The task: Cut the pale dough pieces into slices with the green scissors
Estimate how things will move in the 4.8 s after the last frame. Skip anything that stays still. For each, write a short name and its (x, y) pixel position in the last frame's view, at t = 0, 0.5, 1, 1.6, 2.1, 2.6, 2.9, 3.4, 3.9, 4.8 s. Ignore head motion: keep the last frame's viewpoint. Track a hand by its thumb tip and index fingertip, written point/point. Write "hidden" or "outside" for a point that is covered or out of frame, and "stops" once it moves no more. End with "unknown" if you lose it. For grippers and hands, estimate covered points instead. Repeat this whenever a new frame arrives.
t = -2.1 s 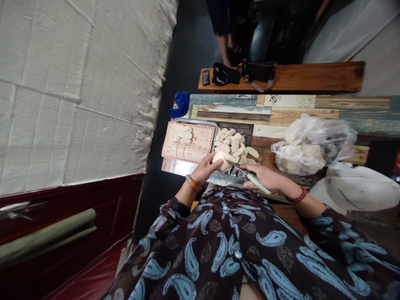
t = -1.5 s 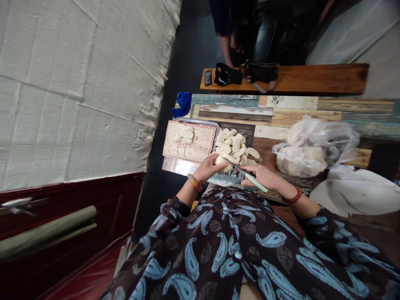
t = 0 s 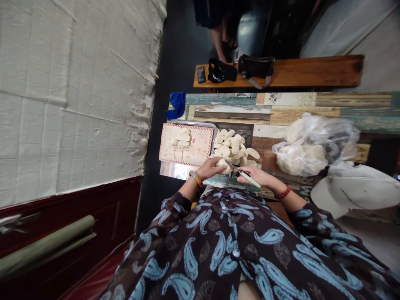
green-handled scissors: (242, 174) (240, 170) (252, 176) (255, 181) (257, 180) (257, 179) (257, 179) (258, 180) (258, 179) (254, 178)
pale dough piece: (223, 166) (224, 163) (219, 158) (226, 160) (228, 163) (230, 163) (230, 163) (229, 165) stops
left hand: (228, 167)/(226, 166) (228, 164)/(227, 161) (217, 156)/(220, 153) (227, 166)/(227, 157) (231, 170)/(232, 160) (234, 170)/(235, 160) (234, 170)/(235, 161) (233, 170)/(235, 161) (233, 170)/(235, 162) (224, 166)/(226, 161)
right hand: (236, 181)/(234, 176) (232, 172)/(233, 173) (244, 182)/(241, 170) (248, 190)/(244, 172) (251, 190)/(246, 170) (252, 188)/(246, 166) (251, 188)/(246, 168) (251, 190)/(245, 173) (251, 186)/(244, 176) (248, 188)/(242, 171)

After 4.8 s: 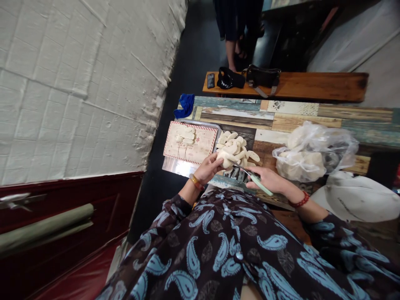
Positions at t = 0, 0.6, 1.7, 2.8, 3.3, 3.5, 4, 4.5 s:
green-handled scissors: (251, 176) (246, 175) (241, 172) (255, 176) (252, 178) stops
right hand: (245, 185)/(241, 169) (238, 182)/(235, 171) (234, 175)/(234, 172) (247, 182)/(246, 168) stops

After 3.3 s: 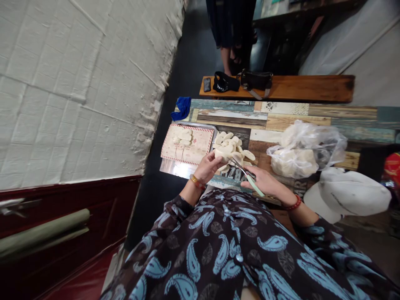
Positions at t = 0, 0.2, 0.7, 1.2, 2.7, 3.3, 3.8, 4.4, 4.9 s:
green-handled scissors: (247, 175) (247, 175) (247, 175) (246, 173) (236, 171) (236, 169) (237, 169) (236, 168) (234, 167)
pale dough piece: (223, 154) (221, 154) (223, 155) (223, 155) (213, 155) (214, 154) (217, 155) stops
left hand: (223, 158)/(224, 153) (222, 158)/(222, 153) (223, 158)/(225, 153) (223, 158)/(225, 153) (214, 157)/(216, 156) (214, 155)/(216, 154) (218, 155)/(218, 156) (219, 153)/(220, 157) (221, 153)/(220, 158)
right hand: (241, 183)/(239, 168) (241, 184)/(239, 168) (241, 183)/(238, 166) (240, 181)/(237, 165) (229, 177)/(229, 169) (231, 174)/(231, 170) (231, 176)/(229, 166) (230, 173)/(229, 166) (227, 170)/(228, 168)

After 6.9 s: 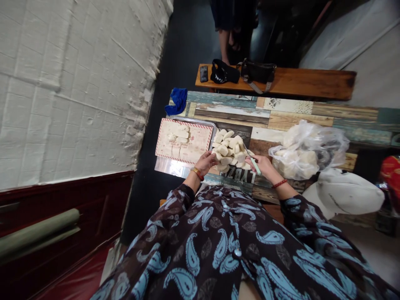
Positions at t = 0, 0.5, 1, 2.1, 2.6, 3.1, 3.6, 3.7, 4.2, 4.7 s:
green-handled scissors: (252, 160) (247, 164) (245, 176) (244, 175) (244, 174) (240, 173) (240, 173) (240, 174) (239, 173) (234, 173)
left hand: (217, 153)/(214, 155) (215, 153)/(215, 153) (219, 156)/(218, 153) (225, 160)/(221, 162) (223, 160)/(219, 161) (224, 160)/(221, 162) (222, 159)/(219, 162) stops
right hand: (245, 161)/(246, 160) (243, 167)/(244, 164) (239, 183)/(238, 169) (237, 180)/(234, 172) (237, 179)/(235, 172) (234, 180)/(231, 170) (233, 178)/(232, 173) (233, 178)/(232, 172) (233, 178)/(231, 171) (227, 175)/(228, 176)

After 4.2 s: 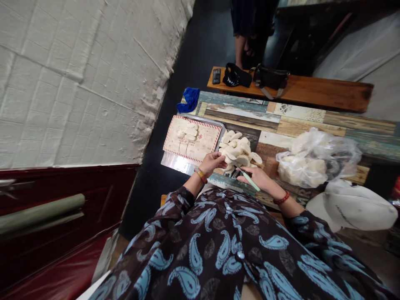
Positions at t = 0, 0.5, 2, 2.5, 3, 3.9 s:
green-handled scissors: (244, 173) (238, 173) (251, 171) (243, 171) (243, 169) (247, 156)
pale dough piece: (226, 159) (226, 160) (229, 154) (230, 152) (230, 154) hidden
left hand: (228, 156)/(224, 160) (228, 155)/(224, 160) (230, 152)/(227, 151) (234, 154)/(229, 153) (233, 158)/(228, 154) (232, 142)/(230, 136)
right hand: (238, 178)/(236, 170) (232, 174)/(233, 175) (244, 174)/(244, 171) (236, 176)/(235, 175) (236, 171)/(239, 177) (241, 155)/(244, 158)

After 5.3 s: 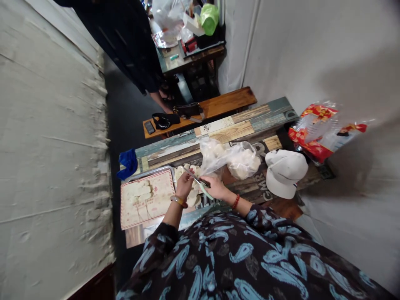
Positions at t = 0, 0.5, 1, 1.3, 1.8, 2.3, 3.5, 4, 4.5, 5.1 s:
green-handled scissors: (200, 181) (230, 156) (230, 140) (217, 146) (226, 150) (234, 162) (230, 157) (237, 147) (220, 162) (190, 188)
pale dough piece: hidden hidden hidden hidden hidden hidden hidden (201, 152) (179, 176) (171, 202)
clear plastic bag of dough: (220, 157) (218, 154) (214, 153) (213, 150) (212, 152) (218, 153) hidden (224, 154) stops
left hand: (195, 175)/(194, 170) (233, 176)/(233, 175) (204, 156)/(200, 149) (209, 152)/(205, 142) (198, 153)/(201, 146) (217, 153)/(219, 155) unknown
right hand: (201, 187)/(198, 178) (225, 157)/(226, 151) (225, 144)/(226, 138) (217, 154)/(219, 145) (227, 154)/(225, 149) (233, 166)/(233, 158) (228, 160)/(228, 153) (236, 153)/(236, 146) unknown

